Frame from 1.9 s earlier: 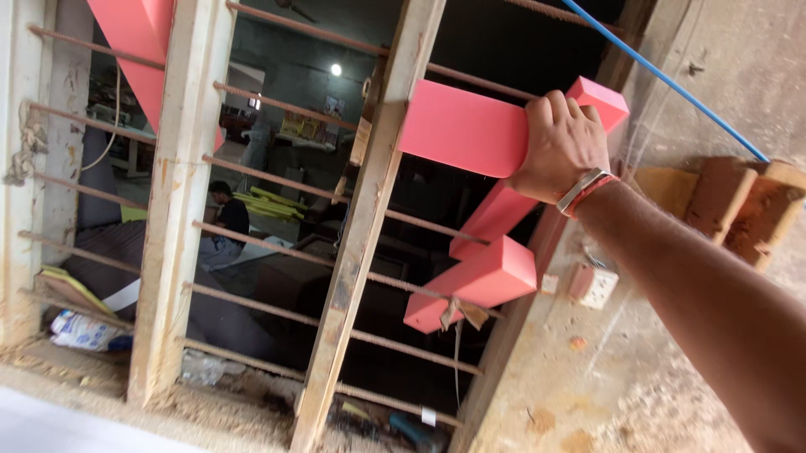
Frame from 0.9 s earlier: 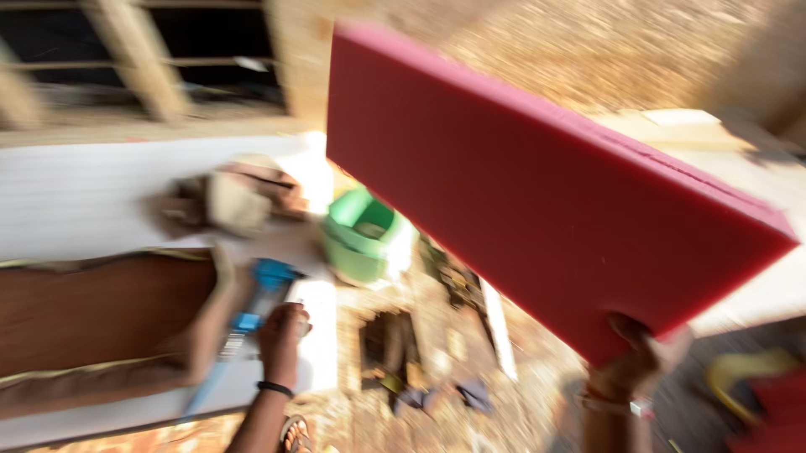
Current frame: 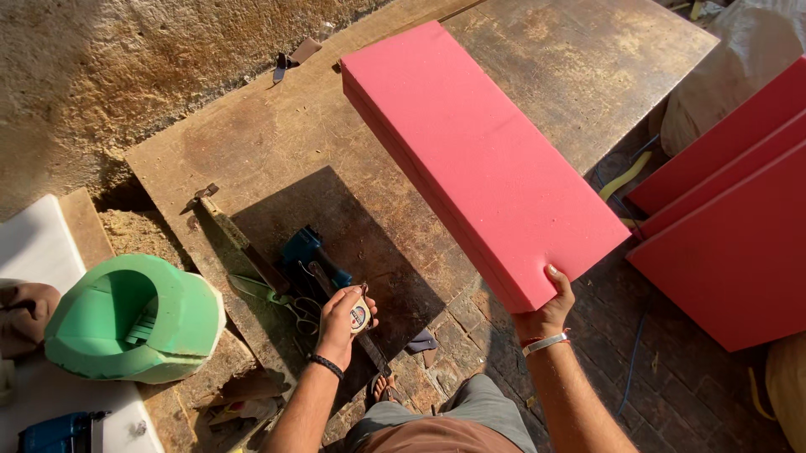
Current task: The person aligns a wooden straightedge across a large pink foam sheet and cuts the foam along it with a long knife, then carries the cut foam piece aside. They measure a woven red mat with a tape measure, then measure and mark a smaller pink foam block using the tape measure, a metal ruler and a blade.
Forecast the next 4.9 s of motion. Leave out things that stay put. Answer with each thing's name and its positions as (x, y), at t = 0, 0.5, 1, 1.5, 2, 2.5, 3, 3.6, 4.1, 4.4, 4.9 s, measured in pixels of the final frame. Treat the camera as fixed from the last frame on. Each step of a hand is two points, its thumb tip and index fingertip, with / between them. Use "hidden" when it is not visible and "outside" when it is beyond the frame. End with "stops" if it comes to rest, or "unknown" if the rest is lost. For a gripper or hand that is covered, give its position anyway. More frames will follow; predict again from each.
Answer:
pink foam block: (479, 164) (418, 143) (422, 137) (433, 145) stops
tape measure: (358, 315) (414, 290) (433, 279) (406, 280) (407, 259) (408, 235) (424, 225) (440, 215) (451, 214) stops
long flat metal blade: (365, 341) (365, 341) (365, 341) (365, 341) (320, 283) (438, 175) (496, 162) (505, 138) (533, 189) (529, 195) (529, 194)
left hand: (358, 290)/(365, 291) (409, 267)/(410, 267) (433, 253)/(421, 250) (404, 262)/(406, 266) (331, 324)/(324, 327) (418, 232)/(412, 228) (480, 195)/(458, 191) (415, 232)/(415, 233) (424, 232)/(422, 232) stops
right hand: (551, 268)/(537, 254) (514, 228)/(513, 227) (491, 206)/(486, 199) (468, 194)/(463, 191) (397, 239)/(393, 238) (432, 208)/(422, 213) (470, 209)/(472, 210) (475, 182)/(481, 179) (518, 216)/(512, 202) (517, 222)/(510, 209) (514, 222)/(504, 209)

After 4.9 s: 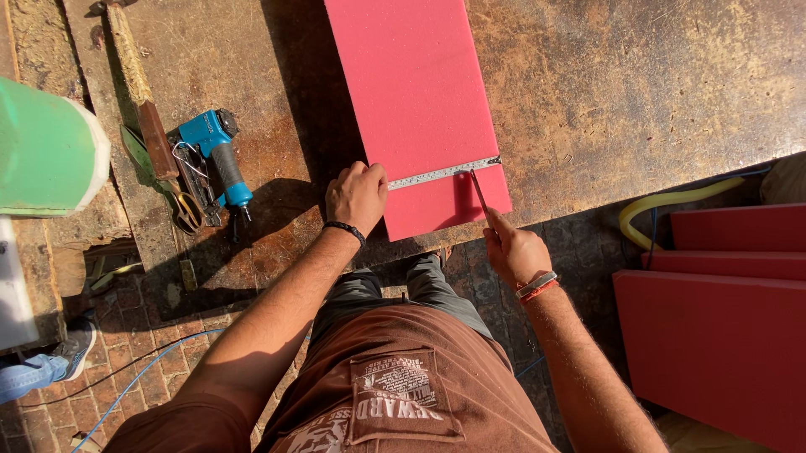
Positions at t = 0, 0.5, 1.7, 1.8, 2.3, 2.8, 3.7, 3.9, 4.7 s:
tape measure: (428, 177) (427, 178) (425, 176) (425, 176) (424, 175) (425, 175) (414, 178) (414, 177) (430, 139)
long flat metal blade: (496, 239) (496, 240) (495, 238) (496, 238) (494, 237) (488, 238) (496, 235) (494, 233) (510, 189)
left hand: (382, 182)/(377, 187) (382, 182)/(378, 186) (379, 181)/(376, 184) (379, 181)/(376, 185) (379, 179)/(376, 183) (379, 179)/(376, 183) (365, 189)/(362, 189) (365, 188)/(362, 189) (391, 180)/(385, 181)
right hand: (487, 231)/(488, 206) (488, 232)/(489, 211) (484, 230)/(487, 207) (483, 231)/(486, 207) (485, 230)/(486, 206) (479, 234)/(482, 211) (484, 239)/(486, 214) (483, 236)/(483, 211) (488, 184)/(490, 185)

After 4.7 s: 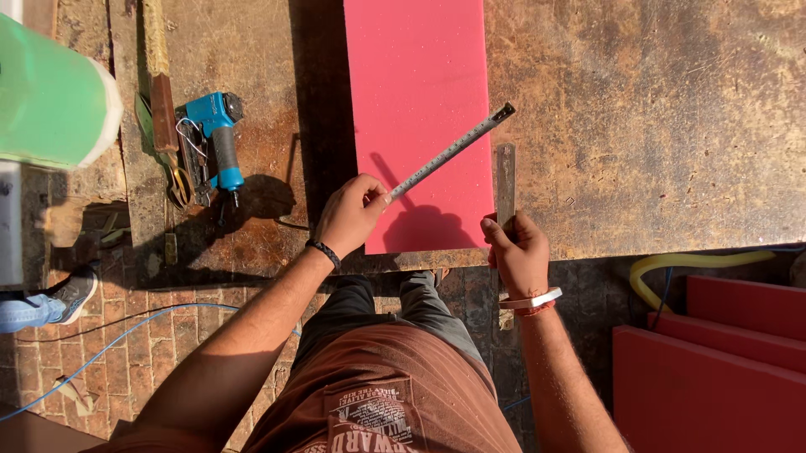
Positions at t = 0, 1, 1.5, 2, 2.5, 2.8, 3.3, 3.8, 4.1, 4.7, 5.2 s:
tape measure: (435, 164) (465, 241) (473, 258) (467, 255) (468, 254) (467, 252) (466, 254) stops
long flat metal blade: (505, 230) (491, 219) (492, 226) (489, 226) (488, 225) (485, 222) (483, 223) stops
left hand: (387, 198)/(382, 197) (325, 167)/(351, 189) (329, 179)/(349, 200) (367, 204)/(366, 214) (376, 212)/(379, 211) (379, 214)/(387, 212) (381, 224)/(389, 210) stops
right hand: (486, 220)/(488, 221) (462, 234)/(457, 230) (463, 243)/(459, 241) (463, 245)/(461, 246) (461, 242)/(460, 244) (458, 238)/(457, 242) (457, 241)/(456, 242) stops

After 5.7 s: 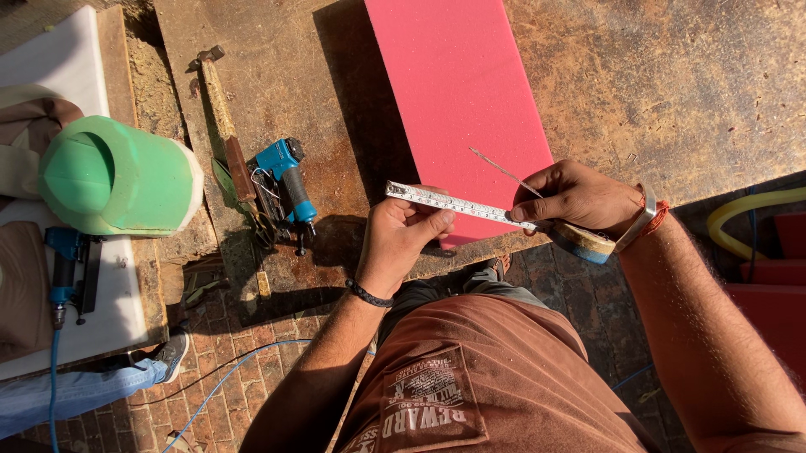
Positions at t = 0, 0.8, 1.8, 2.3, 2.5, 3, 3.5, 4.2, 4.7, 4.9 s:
tape measure: (529, 225) (521, 220) (520, 217) (519, 220) (521, 221) (473, 136) (470, 172) (473, 181) stops
long flat metal blade: (539, 195) (531, 189) (531, 188) (530, 191) (531, 190) (502, 155) (515, 192) (561, 250) (549, 233) (547, 233)
left hand: (447, 213)/(445, 200) (441, 209)/(439, 194) (443, 207)/(441, 193) (443, 210)/(443, 194) (447, 213)/(447, 195) (482, 174)/(484, 178) (430, 179)/(425, 181) (425, 193)/(421, 188) stops
right hand: (515, 216)/(517, 220) (507, 210)/(512, 215) (507, 209)/(511, 212) (507, 211)/(509, 214) (508, 212)/(511, 214) (482, 150)/(478, 147) (502, 161)/(500, 181) (544, 228)/(551, 201) (540, 224)/(538, 199) (540, 225)/(538, 199)

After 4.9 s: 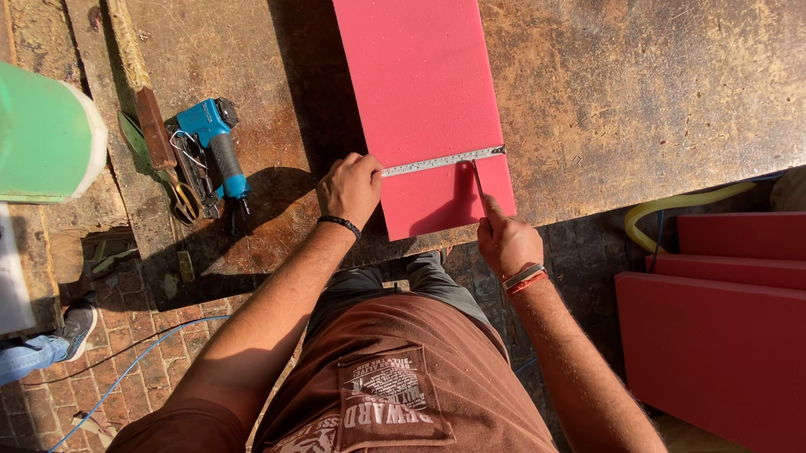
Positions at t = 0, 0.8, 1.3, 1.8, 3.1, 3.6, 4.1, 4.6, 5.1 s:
tape measure: (427, 165) (424, 163) (389, 0) outside outside outside outside outside outside
long flat metal blade: (491, 226) (484, 219) (494, 163) (471, 111) (476, 76) (503, 18) outside outside (460, 73)
left hand: (379, 172)/(377, 170) (371, 171)/(371, 174) (338, 7)/(346, 11) outside outside outside outside outside outside
right hand: (485, 219)/(485, 192) (484, 224)/(483, 200) (482, 126)/(493, 92) (462, 67)/(474, 36) (466, 25)/outside outside outside outside (455, 21)/(462, 16)

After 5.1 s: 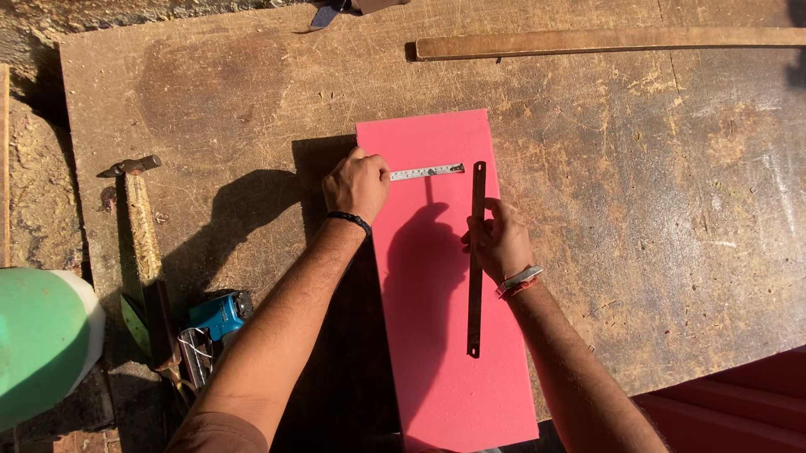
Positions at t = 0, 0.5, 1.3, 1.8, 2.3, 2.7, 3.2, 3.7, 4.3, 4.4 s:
tape measure: (418, 172) (419, 171) (421, 175) (420, 175) (422, 175) (424, 175) (422, 175) (439, 334) (425, 356) (426, 355)
long flat metal blade: (476, 258) (478, 265) (469, 265) (459, 274) (457, 274) (460, 282) (469, 291) (540, 363) (499, 359) (496, 357)
left hand: (383, 172)/(381, 175) (386, 172)/(382, 174) (390, 176)/(384, 177) (391, 177)/(384, 179) (394, 177)/(386, 176) (394, 178)/(387, 179) (392, 175)/(387, 178) (401, 331)/(404, 334) (394, 357)/(392, 359) (394, 354)/(392, 357)
right hand: (473, 216)/(477, 206) (466, 227)/(477, 210) (460, 218)/(466, 195) (450, 222)/(452, 194) (444, 221)/(452, 193) (448, 222)/(454, 192) (450, 229)/(453, 202) (509, 325)/(507, 321) (473, 352)/(482, 345) (472, 352)/(486, 344)

